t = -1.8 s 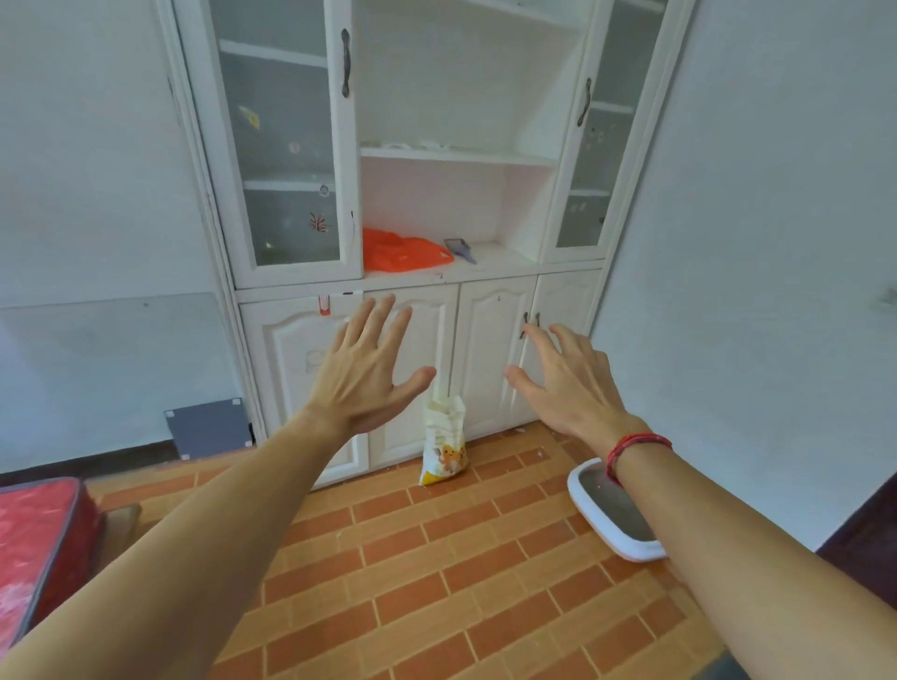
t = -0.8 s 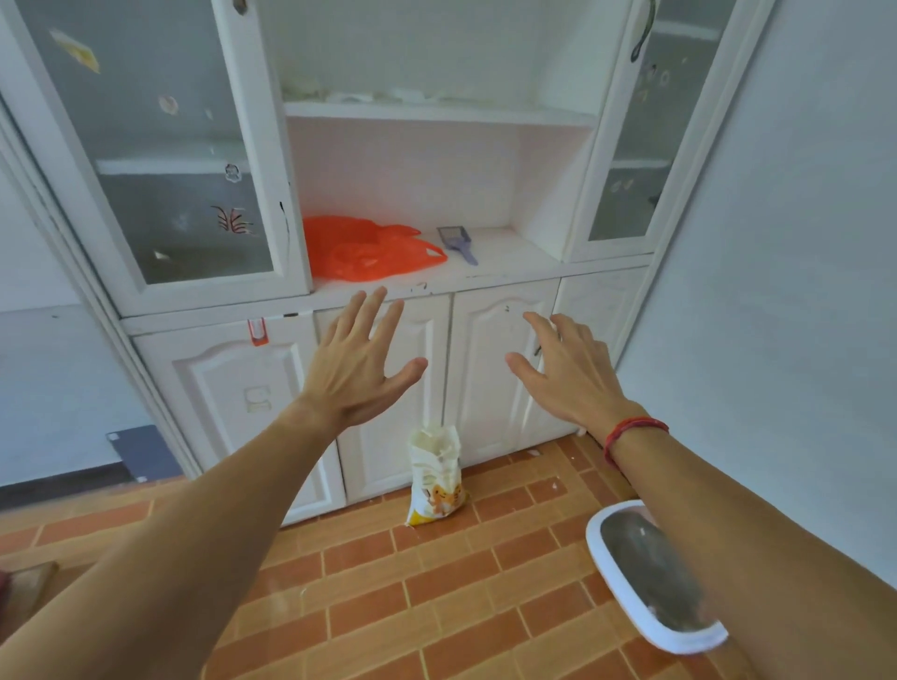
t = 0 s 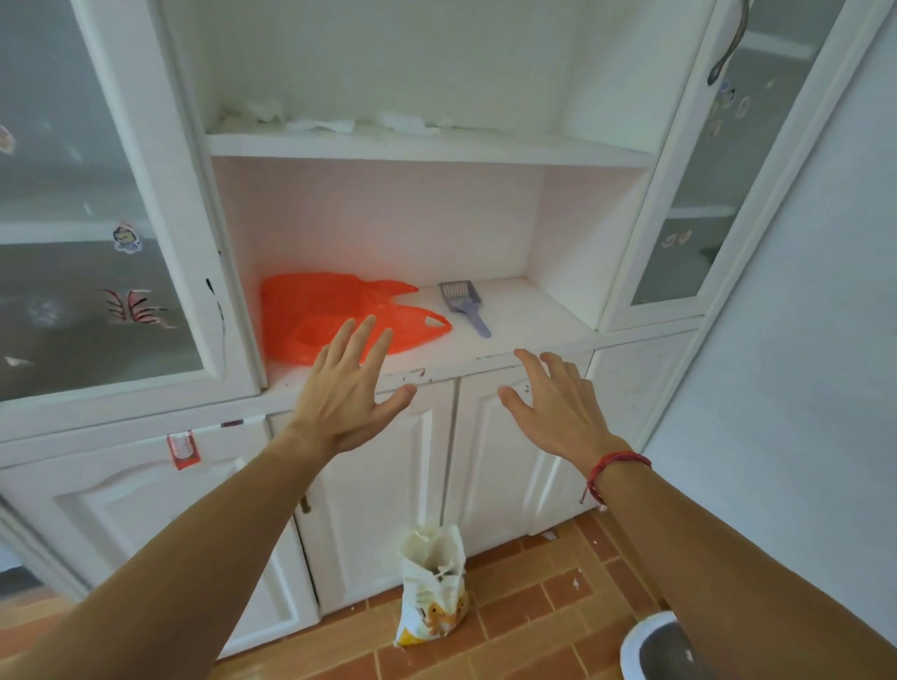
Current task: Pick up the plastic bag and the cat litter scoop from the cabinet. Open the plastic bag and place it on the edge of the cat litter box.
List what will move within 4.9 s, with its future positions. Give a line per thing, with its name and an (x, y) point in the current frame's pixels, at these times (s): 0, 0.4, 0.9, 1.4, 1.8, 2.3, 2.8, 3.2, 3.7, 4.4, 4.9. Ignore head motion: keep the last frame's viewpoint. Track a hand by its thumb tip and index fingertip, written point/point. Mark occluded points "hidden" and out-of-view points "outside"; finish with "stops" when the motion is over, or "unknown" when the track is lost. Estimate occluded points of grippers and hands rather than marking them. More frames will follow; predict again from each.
orange plastic bag: (343, 314) (343, 314) (343, 314) (343, 314) (343, 314) (340, 312) (376, 297) (435, 287) (497, 311) (643, 433) (675, 486)
gray slotted litter scoop: (464, 303) (464, 303) (464, 303) (464, 303) (464, 303) (461, 300) (483, 285) (529, 285) (613, 344) (866, 582) outside
left hand: (410, 384)/(385, 331) (417, 334)/(393, 300) (411, 307)/(377, 281) (401, 298)/(368, 271) (389, 336)/(361, 288) (361, 329)/(353, 321) (380, 302)/(378, 298) (440, 298)/(439, 292) (519, 322)/(508, 323) (655, 458)/(650, 451) (678, 507)/(680, 502)
right hand: (505, 385)/(520, 348) (498, 333)/(510, 307) (471, 298)/(475, 282) (464, 290)/(470, 274) (465, 297)/(478, 296) (472, 308)/(479, 317) (502, 294)/(508, 298) (547, 297)/(554, 303) (624, 362)/(628, 375) (889, 640)/(895, 666) outside

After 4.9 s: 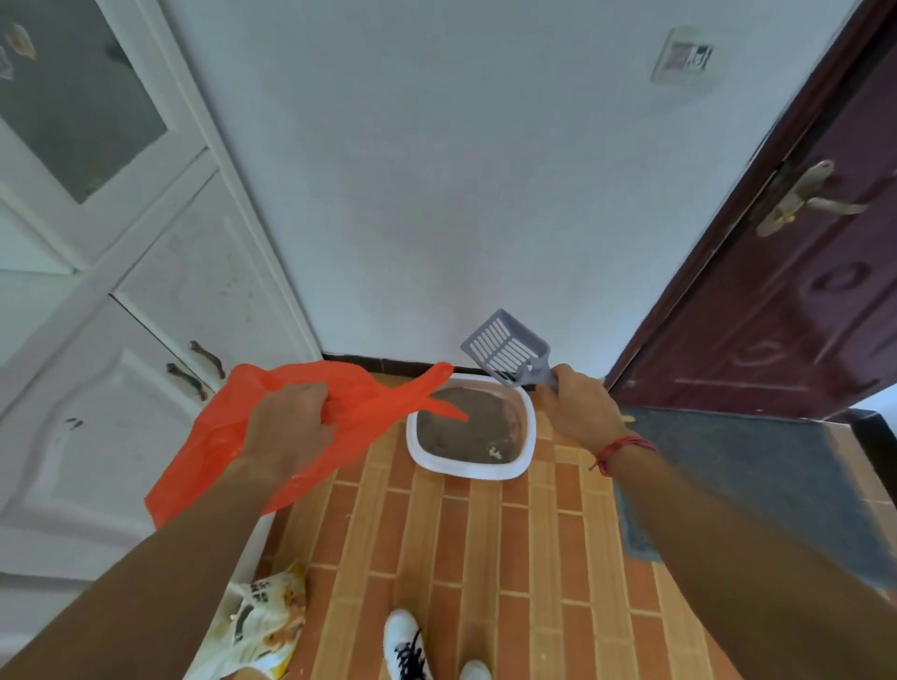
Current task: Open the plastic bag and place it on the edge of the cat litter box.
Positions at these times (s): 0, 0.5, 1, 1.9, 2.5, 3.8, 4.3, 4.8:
orange plastic bag: (287, 428) (287, 372) (297, 376) (363, 433) (373, 435) (382, 435) stops
gray slotted litter scoop: (510, 352) (457, 311) (422, 319) (410, 394) (406, 387) (400, 371) (391, 395) (382, 391)
left hand: (321, 419)/(315, 419) (318, 372)/(313, 375) (334, 375)/(319, 381) (375, 444)/(368, 442) (381, 438)/(374, 436) (377, 426)/(379, 432) (371, 412)/(376, 413) (371, 415)/(375, 416)
right hand: (544, 376)/(553, 388) (482, 326)/(492, 337) (449, 334)/(449, 335) (414, 407)/(421, 407) (411, 404)/(417, 404) (391, 394)/(403, 398) (380, 423)/(383, 414) (382, 422)/(386, 417)

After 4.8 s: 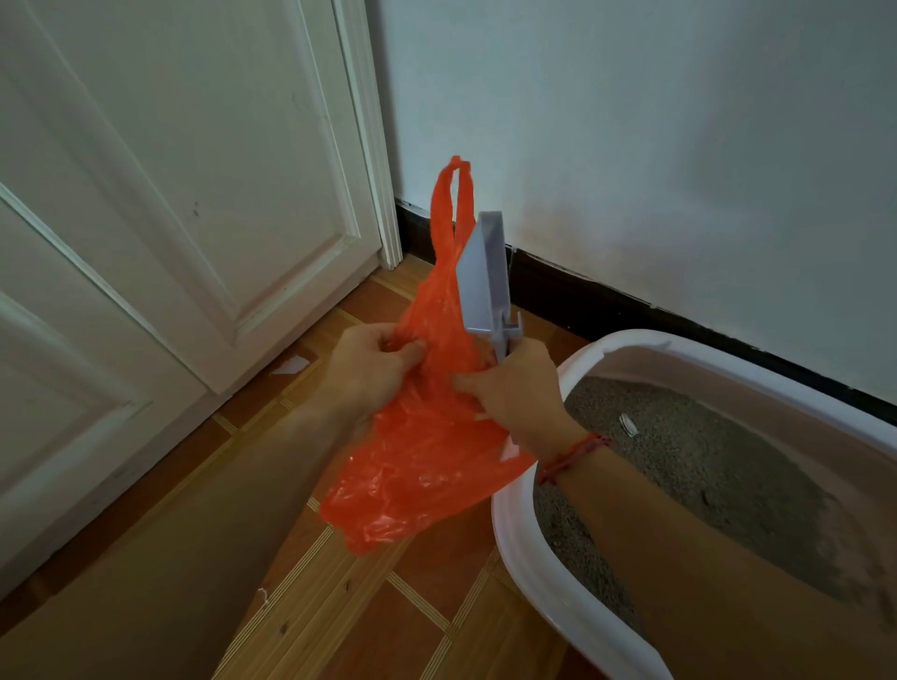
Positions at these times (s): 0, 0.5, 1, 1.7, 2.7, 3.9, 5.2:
orange plastic bag: (428, 414) (445, 405) (448, 384) (447, 410) (432, 422) (452, 432) (464, 450)
gray slotted litter scoop: (488, 287) (545, 269) (591, 243) (505, 290) (528, 280) (533, 280) (625, 329)
left hand: (426, 339)/(435, 349) (355, 396)/(373, 367) (364, 382)/(384, 356) (353, 363)/(380, 355) (459, 471)/(454, 466) (434, 402)/(399, 322) (411, 354)/(418, 379)
right hand: (448, 379)/(468, 369) (538, 348)/(538, 342) (511, 299)/(539, 313) (495, 363)/(518, 333) (527, 353)/(548, 339) (547, 348)/(555, 335) (618, 371)/(628, 374)

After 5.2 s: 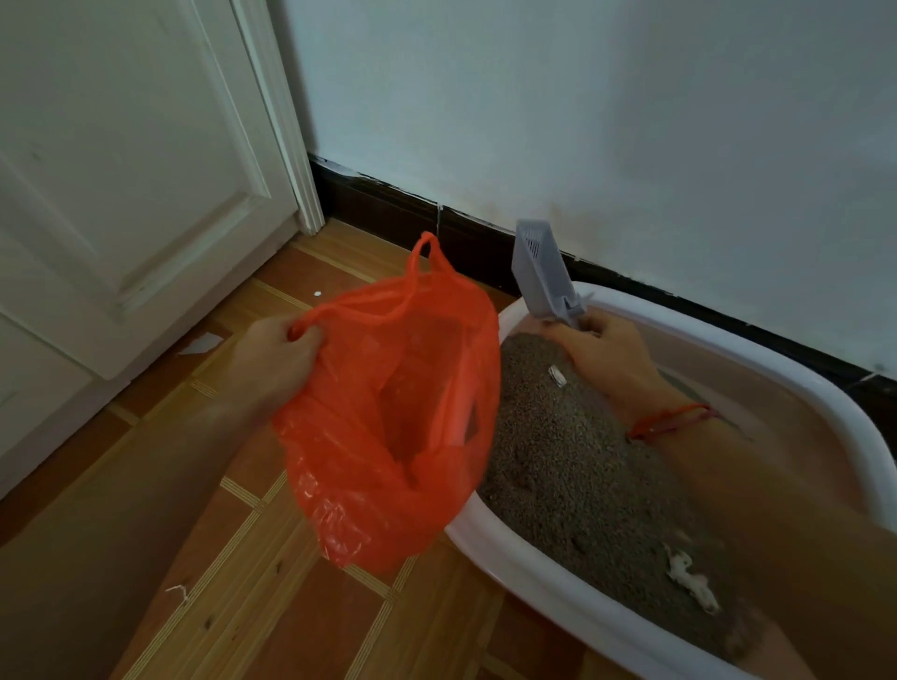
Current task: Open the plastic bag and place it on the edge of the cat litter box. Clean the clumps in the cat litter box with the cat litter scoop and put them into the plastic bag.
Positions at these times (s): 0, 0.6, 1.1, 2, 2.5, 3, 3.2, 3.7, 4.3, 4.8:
orange plastic bag: (392, 414) (383, 395) (381, 402) (383, 408) (381, 410) (383, 412) (380, 413) (382, 413) (386, 415) (391, 417)
gray slotted litter scoop: (547, 276) (610, 347) (697, 393) (579, 386) (595, 362) (624, 354) (620, 359) (615, 368) (515, 336) (418, 329)
small white scrap: (556, 376) (556, 376) (556, 376) (554, 370) (592, 355) (621, 354) (607, 364) (597, 378) (497, 356) (435, 407)
left hand: (326, 316)/(337, 343) (329, 292)/(322, 311) (338, 302)/(334, 315) (346, 320)/(341, 335) (342, 316)/(335, 339) (339, 312)/(337, 326) (340, 315)/(336, 337) (339, 315)/(334, 344) (342, 313)/(346, 338) (335, 314)/(343, 334)
right hand: (542, 319)/(551, 322) (655, 375)/(644, 365) (753, 405)/(759, 403) (611, 395)/(616, 400) (636, 393)/(628, 383) (660, 394)/(651, 380) (658, 399)/(647, 384) (654, 409)/(647, 392) (583, 375)/(565, 364) (494, 331)/(470, 325)

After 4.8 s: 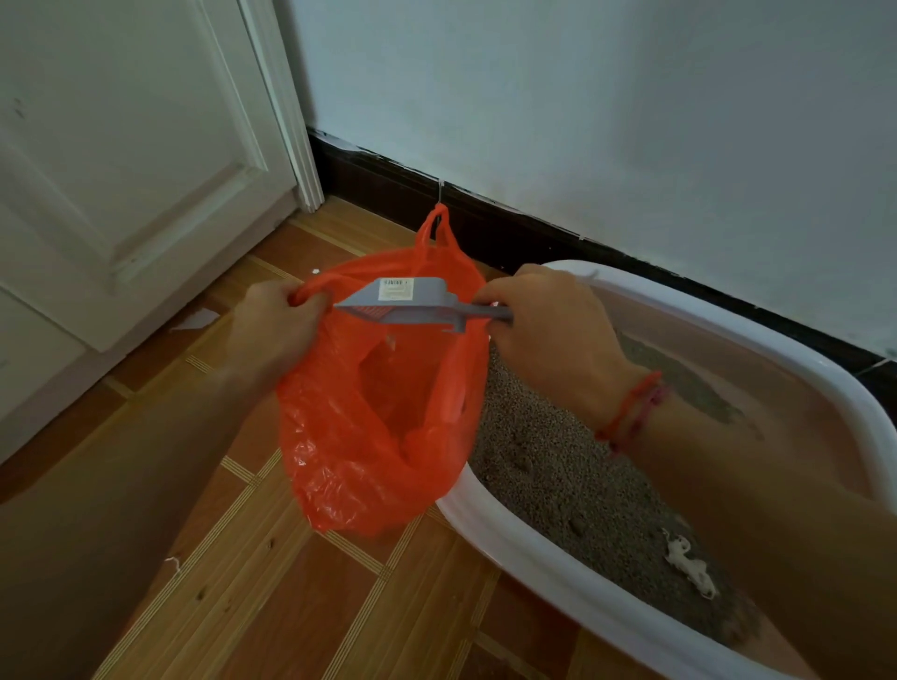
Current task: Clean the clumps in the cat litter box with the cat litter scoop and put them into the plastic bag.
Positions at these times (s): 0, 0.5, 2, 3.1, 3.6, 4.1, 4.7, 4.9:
gray slotted litter scoop: (413, 301) (515, 267) (568, 457) (577, 382) (582, 372) (588, 369) (544, 347) (481, 356)
small white scrap: (431, 382) (385, 422) stops
small gray litter clump: hidden hidden hidden (576, 395) (586, 387) (595, 382) (547, 365) (491, 374)
left hand: (329, 285)/(337, 307) (332, 294)/(335, 319) (351, 303)/(350, 327) (351, 308)/(348, 335) (349, 305)/(350, 331) (349, 307)/(348, 331) (345, 303)/(347, 333) (340, 303)/(341, 333)
right hand: (492, 304)/(468, 298) (572, 300)/(566, 289) (598, 455)/(606, 461) (624, 411)/(615, 394) (633, 398)/(621, 386) (633, 397)/(621, 388) (598, 375)/(587, 358) (542, 359)/(528, 366)

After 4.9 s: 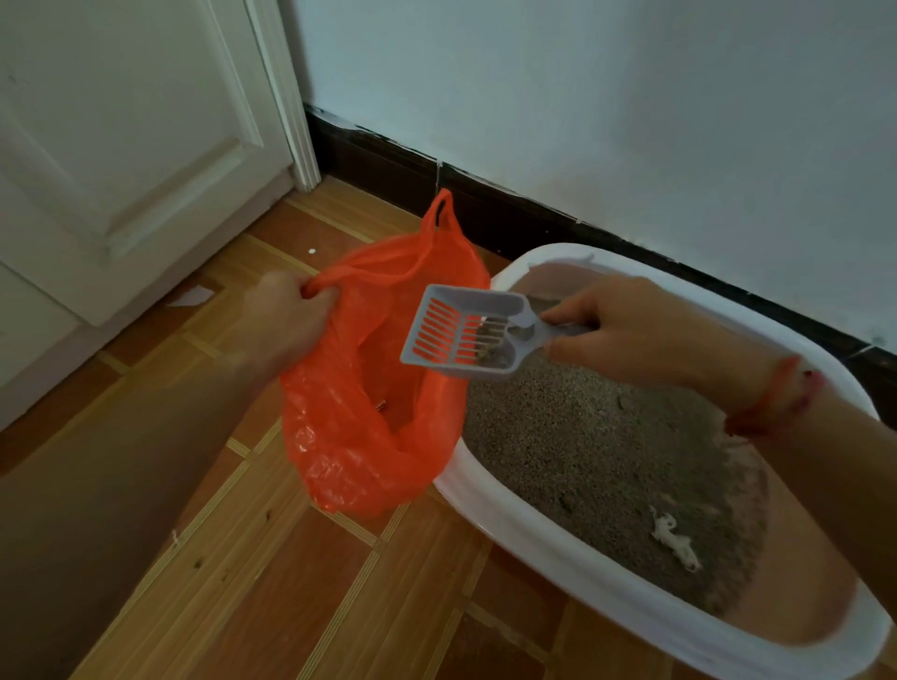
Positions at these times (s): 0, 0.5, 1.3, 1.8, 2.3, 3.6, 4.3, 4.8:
gray slotted litter scoop: (476, 332) (393, 322) (571, 302) (696, 404) (677, 425) (609, 345) (616, 342) (608, 339)
left hand: (336, 279)/(337, 310) (320, 277)/(325, 307) (350, 286)/(349, 313) (363, 290)/(359, 319) (363, 296)/(357, 323) (355, 292)/(350, 327) stops
right hand: (537, 336)/(523, 343) (436, 293)/(437, 280) (632, 314)/(626, 300) (744, 404)/(764, 404) (721, 433)/(724, 432) (651, 375)/(639, 370) (660, 374)/(653, 362) (654, 369)/(644, 354)

